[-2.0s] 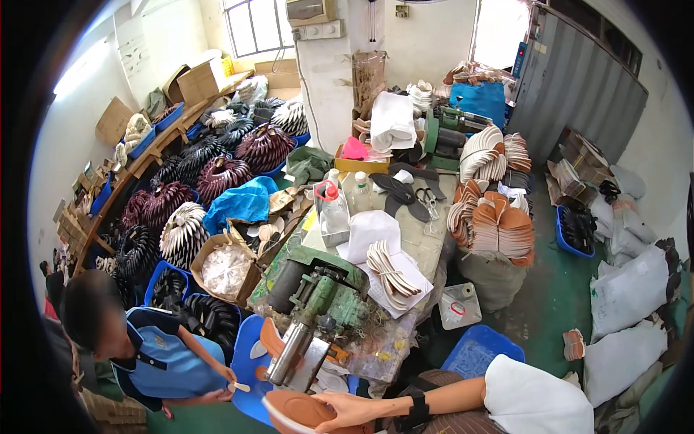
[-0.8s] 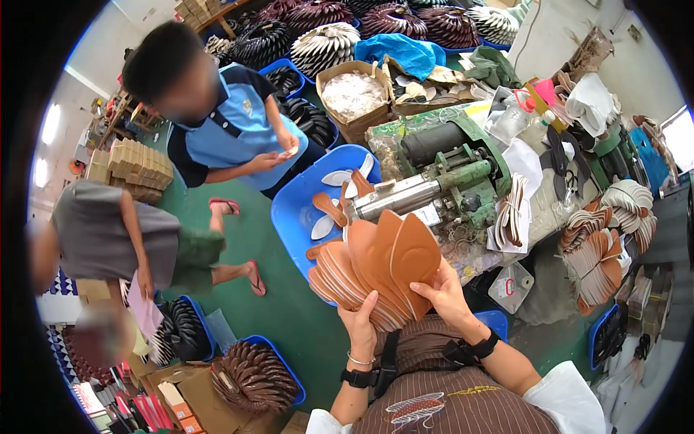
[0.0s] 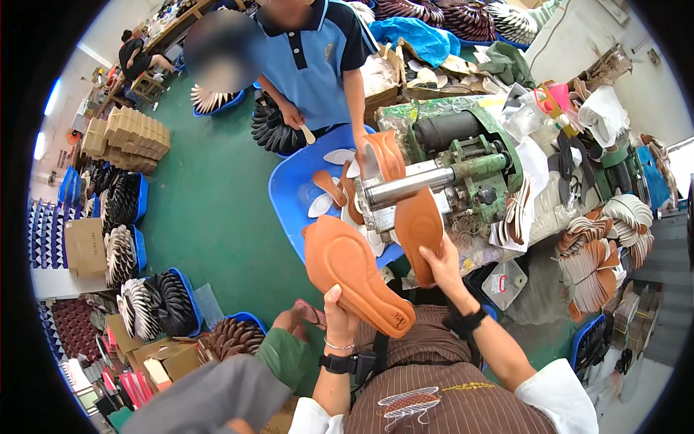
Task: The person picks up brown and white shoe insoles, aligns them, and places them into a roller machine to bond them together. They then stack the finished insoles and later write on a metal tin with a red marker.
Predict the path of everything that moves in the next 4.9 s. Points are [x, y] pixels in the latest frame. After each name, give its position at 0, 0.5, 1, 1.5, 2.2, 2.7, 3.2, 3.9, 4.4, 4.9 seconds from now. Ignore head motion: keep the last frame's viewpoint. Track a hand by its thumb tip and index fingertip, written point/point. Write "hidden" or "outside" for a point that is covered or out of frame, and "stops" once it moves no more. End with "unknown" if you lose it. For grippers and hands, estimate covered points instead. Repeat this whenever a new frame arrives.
brown insole: [420, 231] [399, 205] hidden hidden hidden hidden hidden hidden hidden hidden
brown insole: hidden hidden [418, 249] [413, 231] hidden hidden hidden hidden hidden hidden
brown insole: hidden hidden hidden hidden [413, 233] [384, 203] [384, 203] hidden hidden hidden
brown insole: hidden hidden hidden hidden hidden hidden [384, 273] [424, 241] [385, 174] hidden
left hand: [337, 286]/[350, 260] [368, 285]/[352, 261] [337, 286]/[336, 265] [367, 291]/[358, 265] [355, 287]/[342, 264] [371, 287]/[354, 263] [375, 279]/[361, 261] [344, 272]/[359, 261] [361, 270]/[358, 261] [368, 273]/[373, 264]
right hand: [420, 248]/[424, 226] [392, 272]/[384, 260] [416, 268]/[417, 247] [409, 241]/[402, 238] [416, 248]/[417, 227] [390, 265]/[389, 259] [400, 272]/[402, 268] [422, 236]/[424, 231] [379, 293]/[380, 283] [422, 236]/[420, 230]

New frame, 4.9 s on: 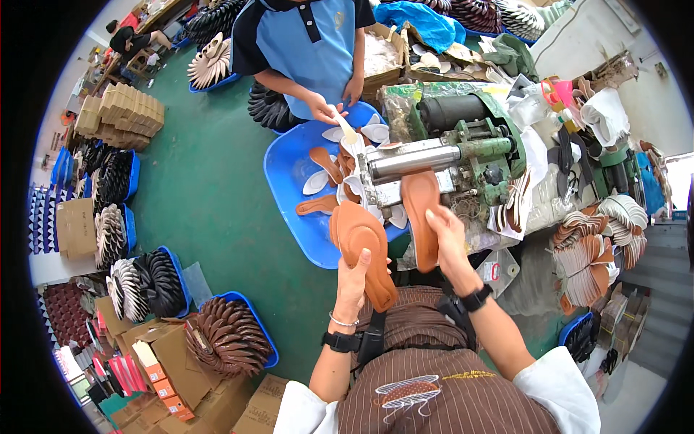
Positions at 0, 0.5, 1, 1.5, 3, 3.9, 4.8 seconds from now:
stack of brown insoles: [361, 250] [355, 249] [366, 257] [351, 263] [386, 250] [415, 215] [383, 209]
brown insole: hidden [397, 238] [389, 141] hidden hidden hidden hidden
brown insole: hidden hidden hidden [387, 251] [391, 147] hidden hidden
left hand: [368, 249]/[372, 241] [360, 254]/[371, 241] [354, 244]/[354, 229] [365, 251]/[366, 241] [371, 242]/[374, 245] [414, 257]/[412, 259] [399, 257]/[410, 264]
right hand: [424, 215]/[421, 208] [402, 243]/[402, 229] [379, 261]/[379, 248] [397, 257]/[397, 243] [394, 239]/[394, 238] [430, 203]/[428, 205] [408, 240]/[407, 233]

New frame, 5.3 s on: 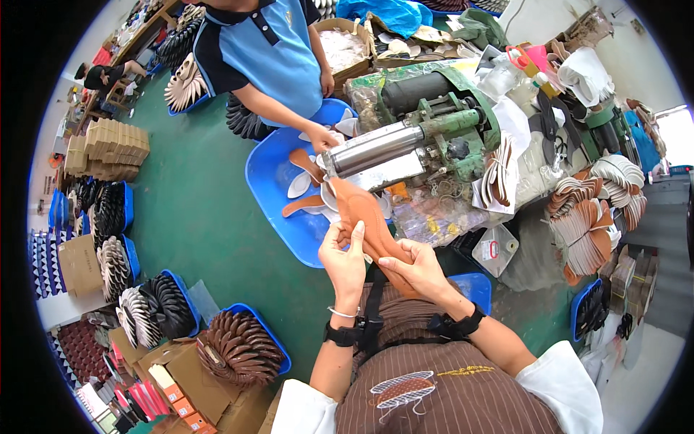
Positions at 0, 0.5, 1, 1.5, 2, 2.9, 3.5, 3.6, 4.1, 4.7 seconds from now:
stack of brown insoles: [371, 230] [379, 214] [339, 118] [339, 118] hidden hidden hidden hidden hidden hidden
bundle of brown and white insoles: [499, 174] [499, 174] [499, 174] [496, 175] [526, 174] [400, 209] [352, 245] [355, 239] [344, 237] [345, 242]
left hand: [360, 222]/[358, 224] [366, 206]/[371, 213] [344, 249]/[343, 247] [456, 220]/[445, 209] [506, 163]/[495, 157] [421, 243]/[374, 207] [334, 281]/[345, 239] [341, 279]/[344, 240] [356, 265]/[344, 234] [335, 266]/[333, 237]
right hand: [383, 259]/[386, 251] [383, 235]/[385, 231] [470, 194]/[482, 192] [505, 187]/[511, 169] [561, 223]/[562, 224] [444, 245]/[454, 198] [392, 268]/[393, 241] [394, 253]/[393, 231] [383, 249]/[385, 229] [394, 250]/[381, 216]

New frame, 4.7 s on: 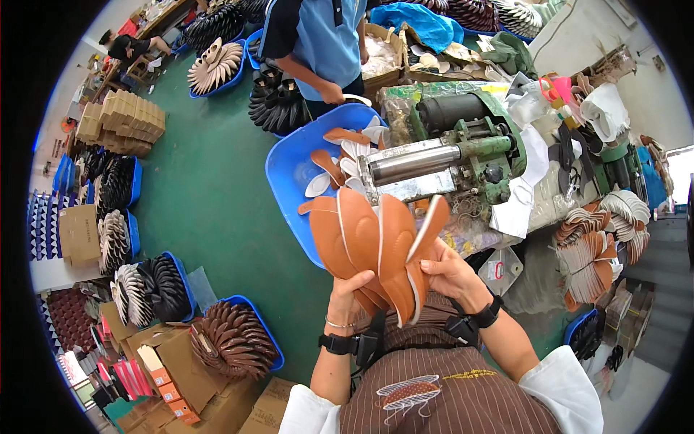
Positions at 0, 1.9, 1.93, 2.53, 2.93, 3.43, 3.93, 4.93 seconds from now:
bundle of brown and white insoles: [374, 250] [341, 245] [339, 245] [308, 241] [352, 248] [352, 246] [356, 259] [341, 245]
brown insole: hidden hidden hidden [357, 244] [424, 226] hidden hidden hidden
brown insole: hidden hidden hidden hidden hidden [404, 238] [428, 199] hidden
left hand: [362, 271]/[359, 242] [351, 248]/[347, 235] [350, 247]/[345, 234] [340, 240]/[327, 228] [351, 258]/[362, 233] [382, 259]/[366, 241] [354, 265]/[365, 242] [368, 252]/[356, 235]
right hand: [423, 261]/[412, 228] [384, 280]/[386, 252] [382, 284]/[385, 253] [390, 280]/[392, 262] [431, 252]/[431, 244] [399, 260]/[402, 236] [428, 216]/[429, 201] [397, 257]/[400, 234]

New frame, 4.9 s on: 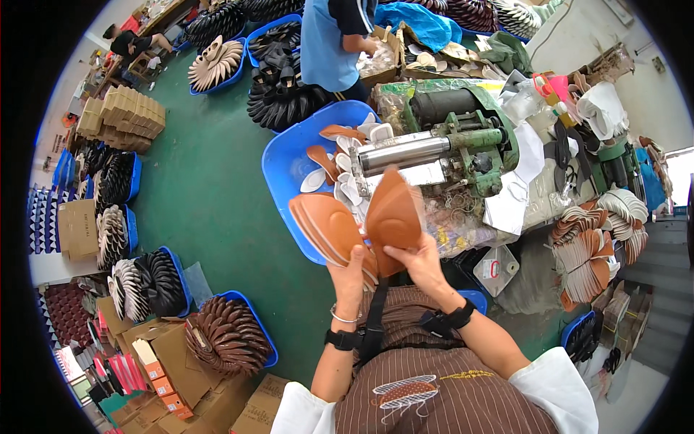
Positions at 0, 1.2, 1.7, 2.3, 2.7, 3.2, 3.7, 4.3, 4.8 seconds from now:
bundle of brown and white insoles: [331, 233] [346, 237] [339, 225] [343, 232] [381, 232] hidden hidden hidden hidden
brown insole: [393, 220] [404, 182] hidden hidden hidden hidden hidden hidden hidden
brown insole: hidden hidden [391, 218] [385, 131] hidden hidden hidden hidden hidden
brown insole: hidden hidden hidden [405, 221] [382, 133] hidden hidden hidden hidden
left hand: [357, 241]/[346, 224] [361, 237]/[352, 230] [366, 233]/[354, 221] [349, 233]/[353, 222] [353, 239]/[358, 227] [349, 239]/[338, 224] [411, 232]/[408, 223] [477, 226]/[469, 218] [461, 220]/[453, 212]
right hand: [387, 248]/[390, 225] [400, 205]/[396, 205] [394, 235]/[394, 222] [408, 220]/[406, 218] [390, 242]/[384, 235] [392, 253]/[389, 260] [507, 209]/[503, 203] [583, 131]/[592, 144] [585, 106]/[592, 103]

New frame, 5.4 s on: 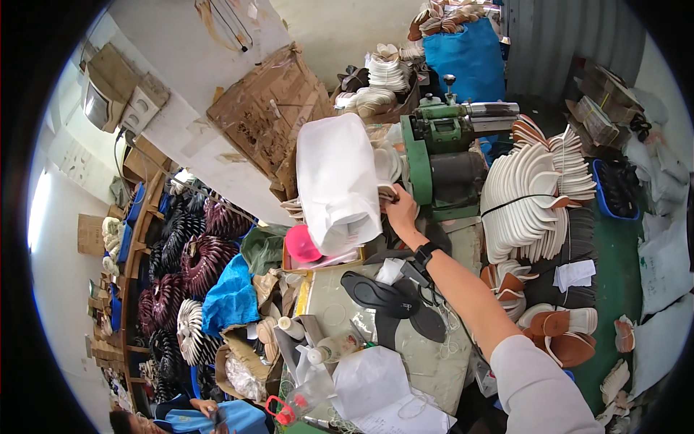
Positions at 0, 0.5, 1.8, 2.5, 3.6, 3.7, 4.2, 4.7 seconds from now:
bundle of beige and white insoles: [386, 179] [303, 311] outside [334, 287] [321, 189] [328, 193] [328, 193] hidden
white paper notebook: [387, 399] [387, 399] [387, 399] [387, 399] [387, 399] [387, 399] outside hidden
left hand: outside outside/[348, 432] outside outside outside outside unknown
right hand: [375, 205]/[379, 192] [391, 379]/[363, 379] outside [355, 292]/[352, 277] [357, 198]/[363, 178] [378, 218]/[379, 204] [445, 419]/[442, 413] outside

